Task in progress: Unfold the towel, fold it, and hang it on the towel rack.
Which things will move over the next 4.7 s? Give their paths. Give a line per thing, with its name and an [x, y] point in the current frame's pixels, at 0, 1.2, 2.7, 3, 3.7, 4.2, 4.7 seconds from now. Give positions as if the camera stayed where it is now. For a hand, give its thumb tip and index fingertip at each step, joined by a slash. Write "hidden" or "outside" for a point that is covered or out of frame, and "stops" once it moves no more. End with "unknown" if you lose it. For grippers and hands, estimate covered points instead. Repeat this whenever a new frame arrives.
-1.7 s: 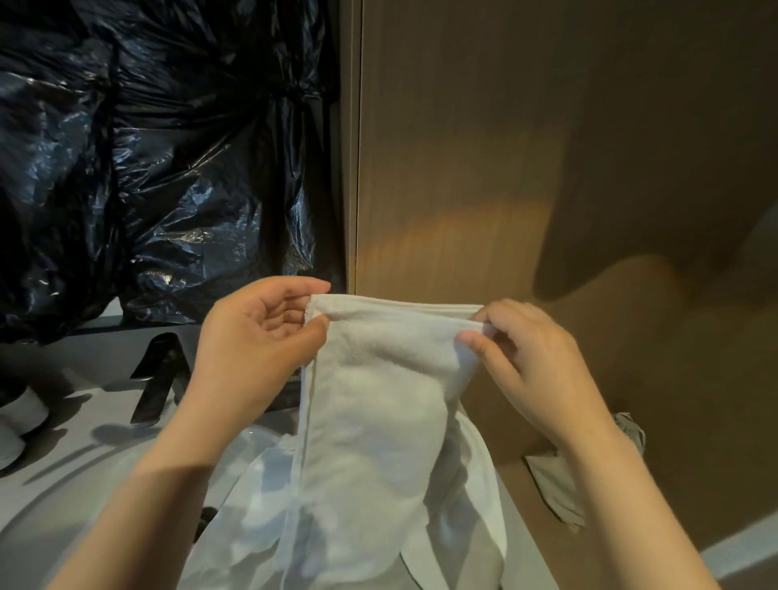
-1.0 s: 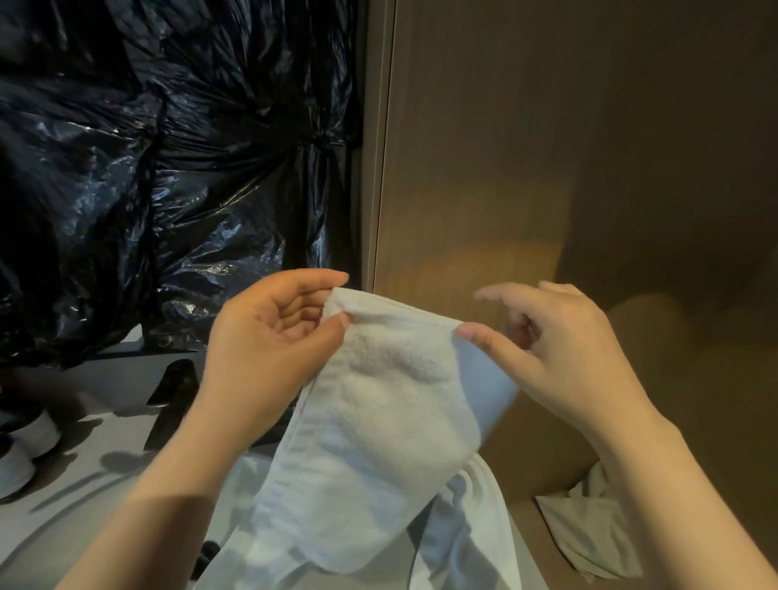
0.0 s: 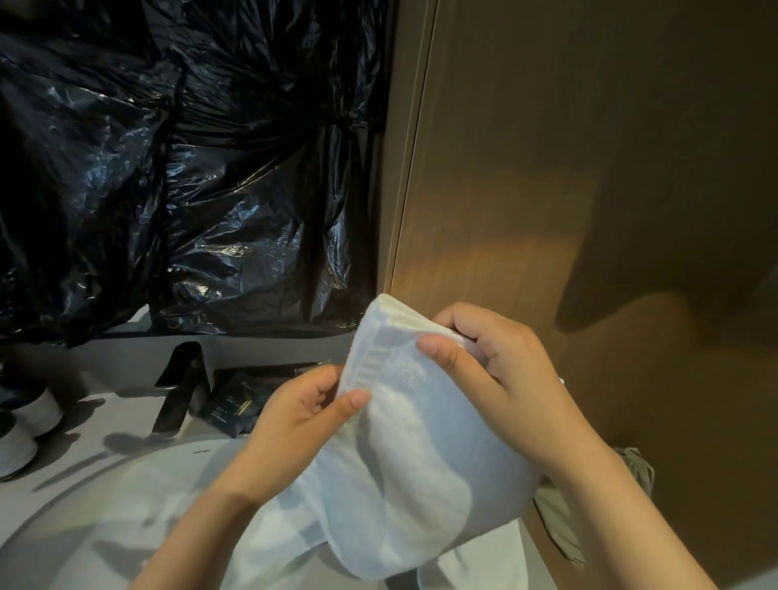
white terry towel: [419, 450] outside outside outside outside outside outside
left hand: [366, 388]/[372, 387] [460, 517]/[452, 516] [304, 567]/[302, 581] [308, 583]/outside outside [346, 583]/[336, 565] [442, 583]/[441, 553]
right hand: [423, 330]/[422, 350] [568, 523]/[573, 551] [377, 563]/[392, 511] [380, 556]/[388, 517] [383, 551]/[390, 512] [472, 560]/[465, 544] outside

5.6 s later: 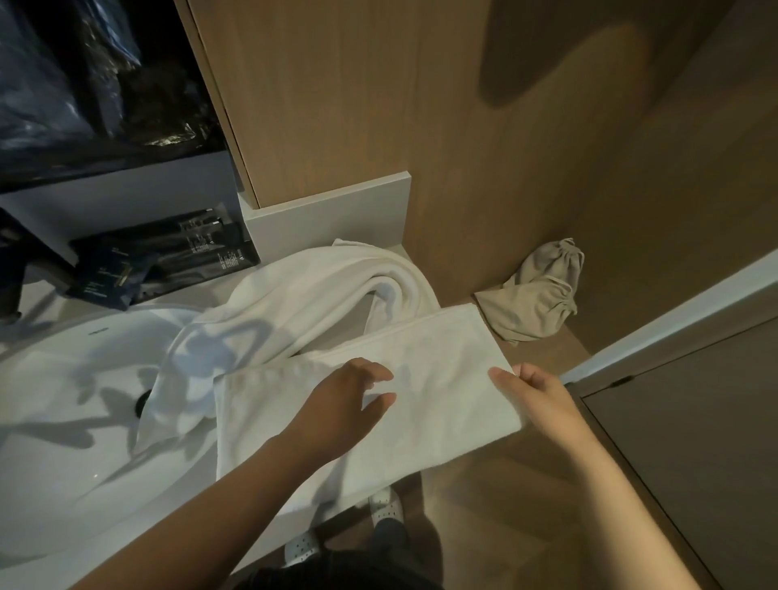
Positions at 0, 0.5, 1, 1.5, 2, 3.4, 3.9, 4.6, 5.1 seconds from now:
white terry towel: [383, 414] [348, 425] [262, 432] [230, 400] [127, 62] hidden hidden hidden hidden
left hand: [392, 390]/[389, 373] [339, 380]/[343, 374] [265, 353]/[245, 336] [222, 292]/[232, 300] unknown
right hand: [490, 372]/[510, 395] [388, 314]/[381, 313] [289, 298]/[278, 296] [345, 318]/[350, 310] outside unknown

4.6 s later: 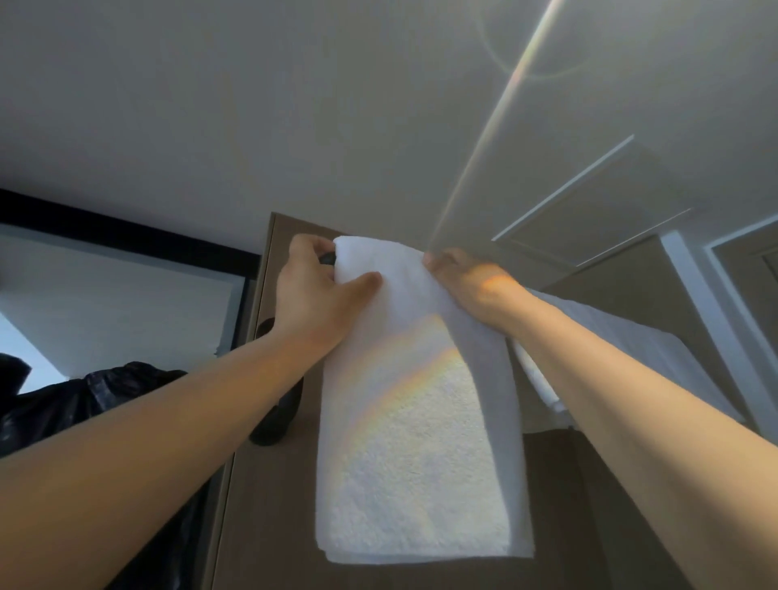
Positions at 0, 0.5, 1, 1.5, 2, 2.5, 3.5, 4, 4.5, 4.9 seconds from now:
white terry towel: [419, 408] [422, 402] [431, 347] [417, 337] [416, 338] [403, 303] [413, 326] stops
left hand: [374, 270]/[332, 241] [375, 270]/[334, 238] [373, 229]/[331, 207] [367, 224]/[342, 245] [369, 275]/[345, 303] [358, 229]/[332, 249] [380, 343]/[370, 356] [381, 363]/[364, 387] [370, 364]/[362, 383] [366, 358]/[350, 390]
right hand: [430, 254]/[435, 255] [491, 299]/[508, 330] [474, 247]/[504, 269] [453, 245]/[458, 256] [470, 290]/[469, 323] [456, 247]/[471, 263] [460, 385]/[454, 362] [476, 390]/[457, 388] [453, 367]/[436, 365] [454, 355]/[444, 348]

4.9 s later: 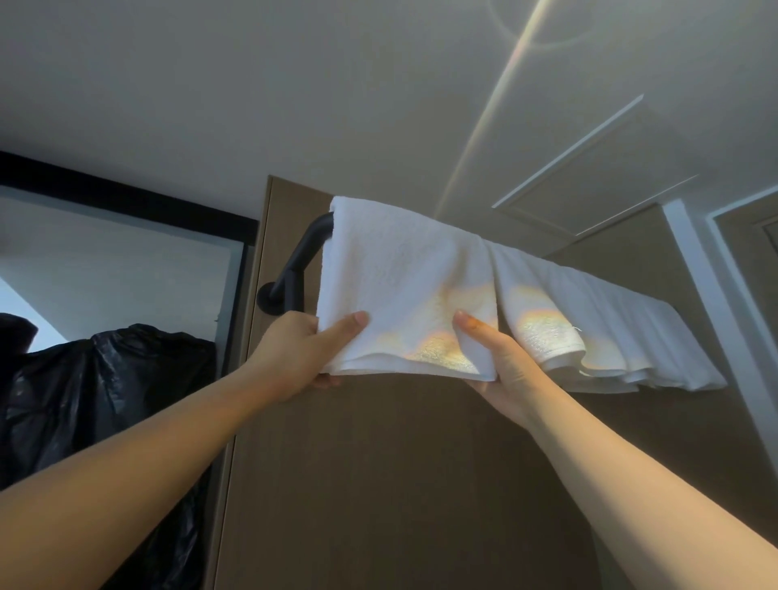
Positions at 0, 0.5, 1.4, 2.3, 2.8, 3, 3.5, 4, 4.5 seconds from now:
white terry towel: [410, 290] [411, 290] [404, 297] [403, 288] [420, 309] [420, 309] hidden hidden hidden
left hand: [365, 316]/[350, 348] [373, 323]/[356, 354] [371, 287]/[347, 274] [373, 328]/[350, 311] outside outside outside unknown
right hand: [450, 315]/[441, 309] [468, 325]/[464, 358] [418, 225]/[430, 203] [417, 383]/[417, 338] outside outside outside unknown

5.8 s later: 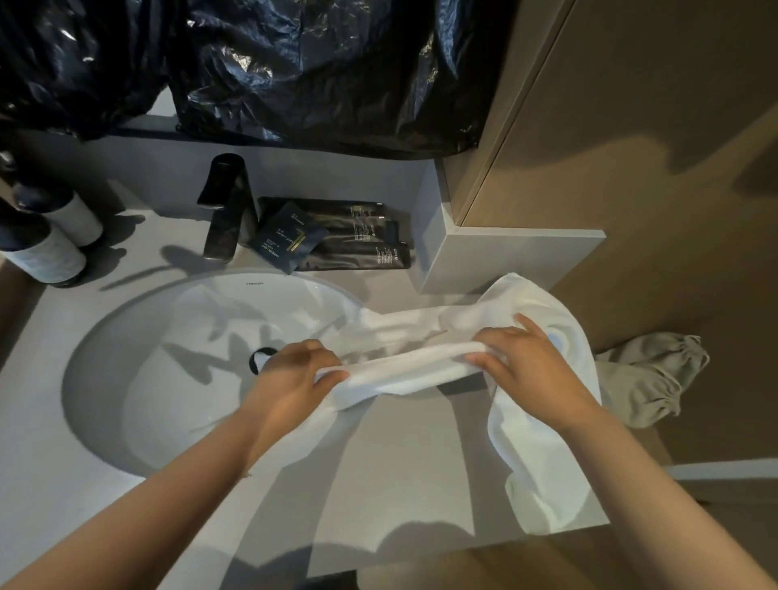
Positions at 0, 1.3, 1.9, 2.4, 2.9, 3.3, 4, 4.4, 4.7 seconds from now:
white towel with ribbed hem: [450, 359] [490, 384] [539, 293] [625, 216] [559, 329] [550, 317] [581, 299] [587, 301] [591, 305]
left hand: [343, 363]/[339, 366] [405, 321]/[406, 349] outside/[439, 73] unknown
right hand: [471, 347]/[470, 353] [544, 448]/[539, 451] outside outside outside outside outside outside outside

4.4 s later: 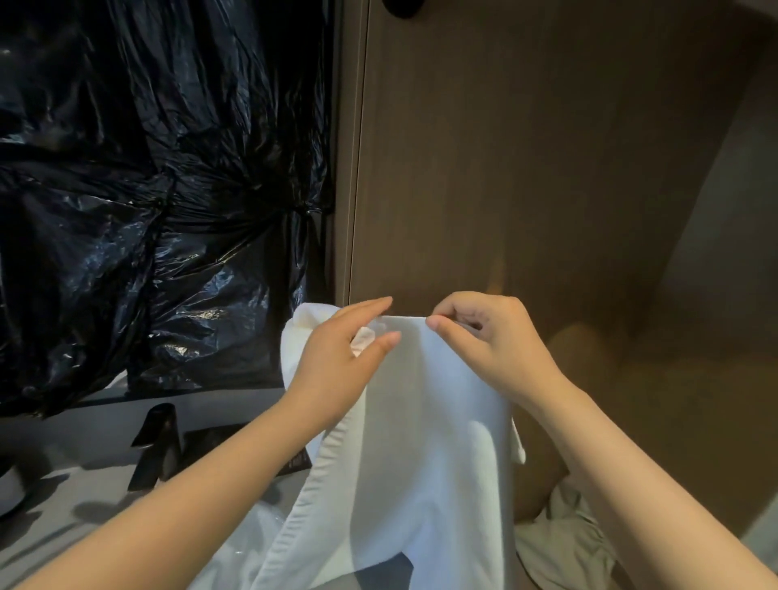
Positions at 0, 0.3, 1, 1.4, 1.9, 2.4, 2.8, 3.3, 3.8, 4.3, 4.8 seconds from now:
white towel with ribbed hem: [407, 450] [410, 452] [404, 443] [423, 449] [432, 444] [398, 440] [419, 434] [418, 535] [394, 585] outside outside
left hand: [395, 330]/[396, 296] [400, 320]/[404, 335] [358, 283]/[355, 296] [353, 306]/[349, 288] [422, 335]/[442, 324] [377, 298]/[381, 310] [409, 277]/[408, 293] [378, 434]/[326, 407] [353, 480]/[358, 478] [396, 475]/[404, 465] [392, 472]/[411, 464]
right hand: [431, 315]/[433, 328] [427, 323]/[433, 337] [482, 371]/[500, 392] [470, 325]/[479, 347] [443, 318]/[454, 340] [494, 352]/[517, 382] [515, 310]/[509, 303] [479, 434]/[474, 457] [425, 489]/[414, 482] [405, 467]/[405, 475] [410, 461]/[406, 466]

